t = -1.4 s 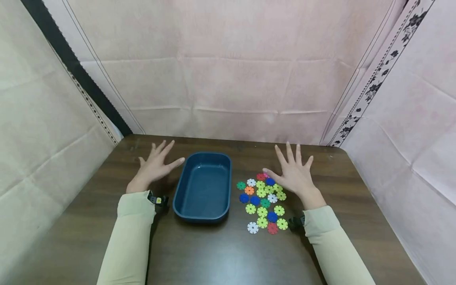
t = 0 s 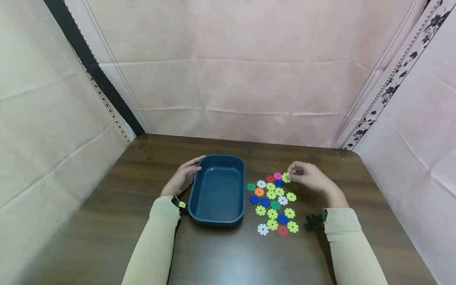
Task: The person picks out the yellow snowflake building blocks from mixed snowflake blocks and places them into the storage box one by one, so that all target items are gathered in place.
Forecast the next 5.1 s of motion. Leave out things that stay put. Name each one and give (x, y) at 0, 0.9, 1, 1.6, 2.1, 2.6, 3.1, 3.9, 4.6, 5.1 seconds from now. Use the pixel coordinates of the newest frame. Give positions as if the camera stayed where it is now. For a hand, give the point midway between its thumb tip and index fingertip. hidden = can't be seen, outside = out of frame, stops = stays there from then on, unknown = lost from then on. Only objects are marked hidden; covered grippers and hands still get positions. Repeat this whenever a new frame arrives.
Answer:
yellow snowflake block: (286, 177) (212, 173) stops
right hand: (284, 174) (211, 168) (212, 169) (238, 159) (270, 183) (270, 186) (269, 186) (270, 186) stops

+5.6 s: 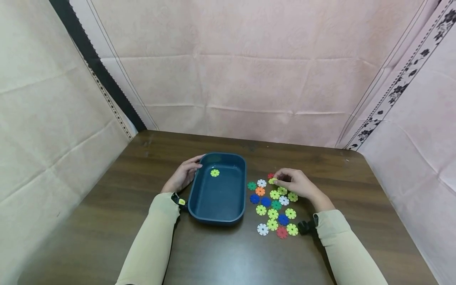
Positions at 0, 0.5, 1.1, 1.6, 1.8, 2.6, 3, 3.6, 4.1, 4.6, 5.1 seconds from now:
yellow snowflake block: (273, 181) (274, 181) (273, 180) (271, 174) (264, 170) (224, 170) (225, 171) (224, 177) stops
right hand: (273, 182) (273, 181) (273, 180) (271, 174) (263, 170) (221, 166) (223, 169) (223, 173) (221, 174) (219, 174) (217, 167)

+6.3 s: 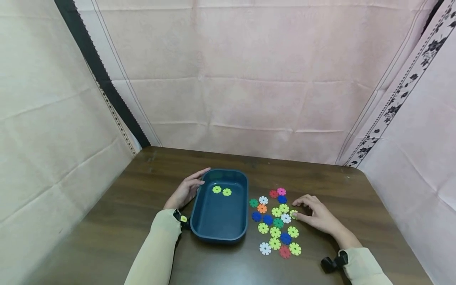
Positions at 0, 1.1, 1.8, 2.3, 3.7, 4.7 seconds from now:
yellow snowflake block: (294, 214) (298, 205) (298, 205) (298, 204) (234, 189) (232, 191)
right hand: (292, 210) (296, 203) (296, 205) (297, 202) (227, 187) (225, 185)

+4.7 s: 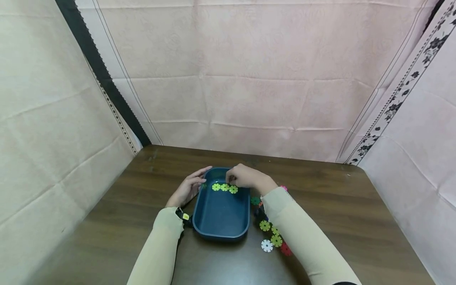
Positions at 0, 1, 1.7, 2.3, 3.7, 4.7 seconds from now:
right hand: (226, 183) (268, 179) (291, 199) (285, 205) (288, 200) (288, 200)

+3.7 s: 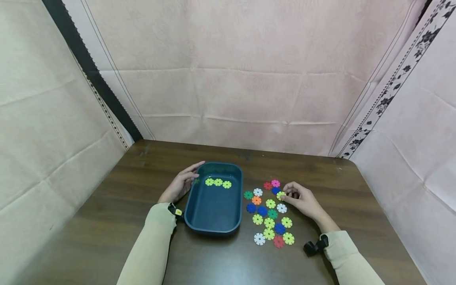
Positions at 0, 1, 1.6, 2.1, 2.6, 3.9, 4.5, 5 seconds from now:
yellow snowflake block: (281, 196) (281, 194) (281, 194) (277, 184) (213, 180) (206, 195) stops
right hand: (281, 194) (280, 195) (281, 193) (277, 183) (212, 178) (200, 181) (218, 181) (243, 176)

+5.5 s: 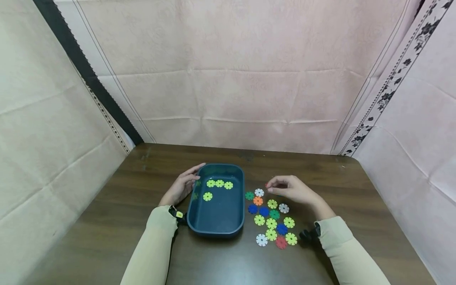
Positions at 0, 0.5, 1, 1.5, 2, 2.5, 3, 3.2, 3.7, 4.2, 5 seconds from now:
yellow snowflake block: (272, 203) (272, 203) (272, 203) (272, 203) (272, 203) (273, 204) (275, 200) (275, 200) (276, 198) (267, 189) (208, 175)
right hand: (267, 190) (277, 199) (274, 204) (273, 205) (271, 202) (272, 203) (274, 201) (275, 199) (276, 196) (268, 187) (206, 173)

